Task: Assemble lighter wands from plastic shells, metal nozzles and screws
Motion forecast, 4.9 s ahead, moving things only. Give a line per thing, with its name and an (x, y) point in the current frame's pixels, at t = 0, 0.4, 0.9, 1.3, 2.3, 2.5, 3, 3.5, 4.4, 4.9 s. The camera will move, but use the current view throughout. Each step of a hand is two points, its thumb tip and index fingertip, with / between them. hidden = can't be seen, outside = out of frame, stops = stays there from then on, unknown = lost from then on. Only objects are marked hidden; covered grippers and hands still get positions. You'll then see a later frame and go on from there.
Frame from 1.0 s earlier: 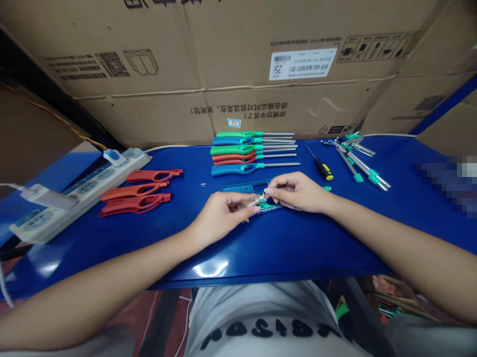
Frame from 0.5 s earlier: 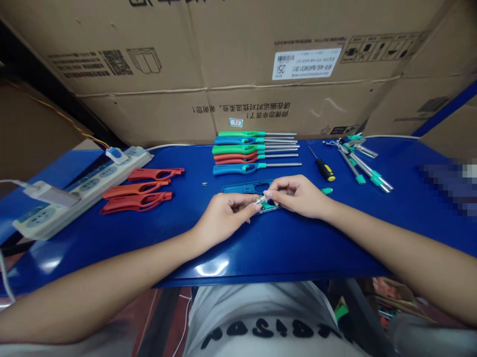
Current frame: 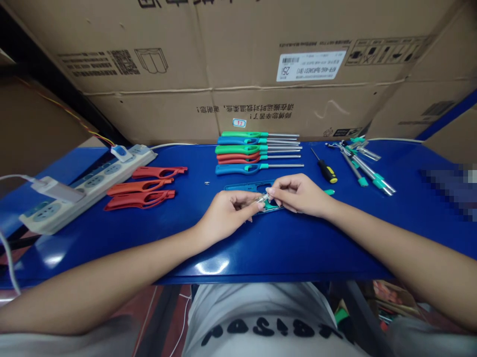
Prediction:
clear lighter fuel tank: (260, 200) (255, 203) (250, 199) (249, 209) (253, 210) (253, 210) (254, 211) (255, 211) hidden hidden
left hand: (267, 206)/(269, 200) (266, 209)/(268, 201) (260, 203)/(259, 194) (257, 215)/(258, 208) (255, 212)/(259, 210) (253, 213)/(258, 211) (253, 212)/(258, 211) (253, 212)/(258, 211) (263, 226)/(273, 212) (256, 219)/(271, 212)
right hand: (263, 194)/(272, 201) (261, 198)/(274, 203) (269, 182)/(269, 195) (272, 181)/(270, 193) (271, 190)/(269, 199) (272, 202)/(265, 204) (276, 211)/(265, 209) (280, 207)/(270, 207) (283, 205)/(275, 207) (284, 205)/(276, 209)

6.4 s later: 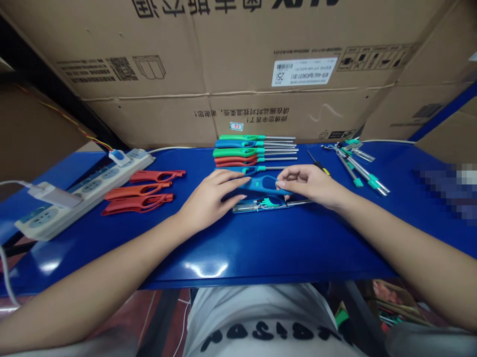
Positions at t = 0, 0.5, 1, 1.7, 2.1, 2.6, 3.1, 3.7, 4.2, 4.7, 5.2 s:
blue plastic shell cover half: (261, 185) (258, 197) (274, 168) (270, 182) (261, 199) (258, 205) (258, 203) (258, 197) (260, 187) (256, 197) (252, 200)
blue shell half with green trigger: (263, 205) (263, 205) (262, 204) (263, 205) (261, 209) (260, 211) (259, 207) (258, 201) (259, 191) hidden hidden
left hand: (245, 197)/(254, 180) (249, 207)/(254, 189) (249, 211)/(249, 197) (250, 201)/(241, 197) (252, 210)/(255, 195) (249, 216)/(252, 202) (245, 214)/(251, 201) (248, 205)/(249, 196) (246, 198)/(248, 187) (249, 207)/(255, 187) (252, 210)/(253, 196)
right hand: (274, 187)/(278, 185) (272, 203)/(265, 190) (283, 176)/(280, 169) (280, 185)/(276, 177) (275, 206)/(265, 194) (273, 212)/(261, 197) (276, 207)/(264, 196) (277, 201)/(270, 196) (285, 189)/(282, 186) (278, 191)/(278, 196) (274, 205)/(270, 198)

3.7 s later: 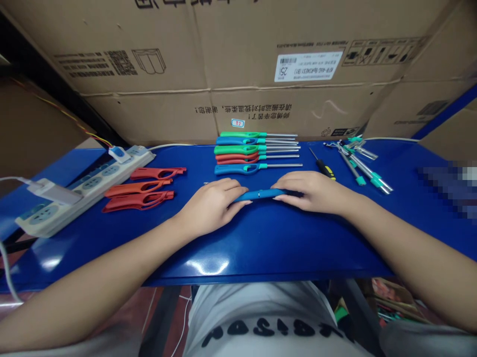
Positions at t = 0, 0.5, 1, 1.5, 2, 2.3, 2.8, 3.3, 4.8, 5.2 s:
blue plastic shell cover half: (259, 194) (261, 185) (257, 195) (253, 198) (257, 194) (257, 189) (257, 198) (250, 188) (248, 199) (248, 205)
blue shell half with green trigger: (259, 198) (261, 189) hidden hidden hidden hidden hidden hidden hidden hidden
green plastic collar: hidden hidden hidden hidden (324, 177) (319, 175) (312, 173) (306, 171) (277, 194) (275, 201)
left hand: (250, 202)/(251, 194) (248, 196)/(250, 185) (251, 205)/(257, 184) (254, 208)/(255, 194) (254, 205)/(255, 189) (253, 201)/(256, 188) (255, 209)/(258, 197) (244, 198)/(247, 187) (242, 205)/(245, 194) (241, 211)/(247, 200)
right hand: (279, 199)/(272, 194) (287, 187)/(284, 184) (280, 189)/(280, 194) (276, 203)/(272, 196) (272, 201)/(269, 196) (281, 189)/(277, 182) (279, 194)/(278, 194) (293, 181)/(291, 167) (274, 200)/(272, 196) (274, 203)/(279, 204)

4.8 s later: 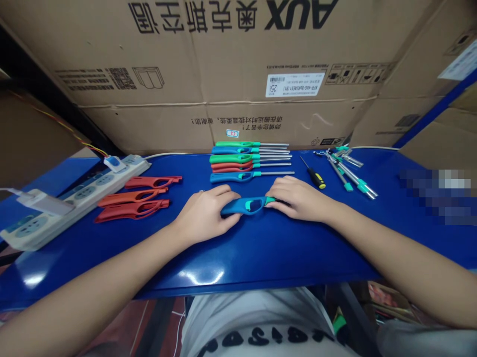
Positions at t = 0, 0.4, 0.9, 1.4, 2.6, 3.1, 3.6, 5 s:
blue plastic shell cover half: (243, 206) (243, 212) (242, 207) (254, 206) (261, 219) (266, 215) stops
green plastic collar: (270, 201) (269, 208) (268, 201) (284, 204) hidden (295, 205) stops
black and yellow screwdriver: (315, 178) (315, 178) (315, 178) (311, 168) (225, 193) (259, 173) (268, 172) (287, 161)
small silver screw: hidden hidden hidden hidden (199, 195) (222, 175) (228, 174) (251, 208)
left hand: (237, 212)/(240, 201) (236, 219)/(241, 207) (237, 215)/(241, 204) (241, 213)/(244, 202) (253, 231)/(256, 217) (255, 220)/(258, 205) (229, 175)/(232, 177) (255, 205)/(252, 211)
right hand: (267, 207)/(266, 203) (267, 210)/(272, 211) (266, 206)/(271, 205) (303, 177)/(305, 165) (230, 192)/(230, 191) (264, 170)/(263, 170) (274, 167)/(272, 169) (287, 146)/(285, 150)

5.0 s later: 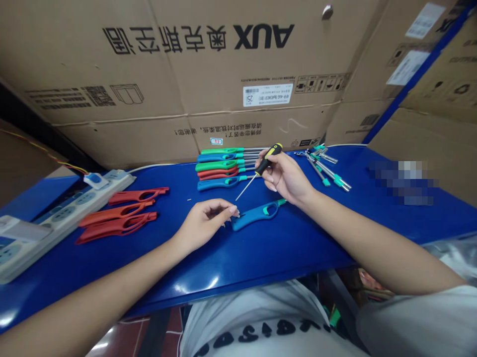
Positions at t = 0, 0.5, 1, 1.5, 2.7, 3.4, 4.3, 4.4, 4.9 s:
blue plastic shell cover half: (255, 214) (255, 214) (255, 214) (255, 214) (257, 214) (250, 221) (250, 222) (249, 222) (246, 224)
black and yellow screwdriver: (262, 166) (263, 171) (262, 173) (264, 172) (254, 182) (248, 184) (247, 190) (242, 191) (228, 191)
small silver screw: (238, 211) (237, 210) (237, 210) (237, 211) (245, 220) (238, 221) (238, 223) stops
left hand: (240, 209)/(239, 214) (243, 215)/(239, 216) (242, 215)/(239, 215) (242, 213)/(239, 214) (246, 228)/(246, 223) (243, 232)/(247, 216) (245, 233)/(248, 217) stops
right hand: (263, 152)/(263, 155) (261, 155)/(265, 160) (261, 160)/(266, 161) (263, 160)/(267, 160) (245, 200)/(248, 155) (241, 199)/(242, 159) (241, 209)/(238, 168) (242, 209)/(234, 168) (220, 203)/(214, 171)

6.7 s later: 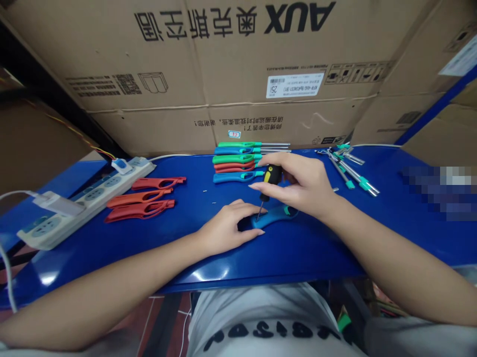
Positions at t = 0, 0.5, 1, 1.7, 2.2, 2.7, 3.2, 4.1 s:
right hand: (256, 186)/(252, 165) (264, 181)/(247, 166) (267, 172)/(244, 163) (255, 199)/(248, 174) (260, 190)/(250, 177) (256, 195)/(249, 174) (258, 188)/(250, 174) (253, 196)/(254, 180)

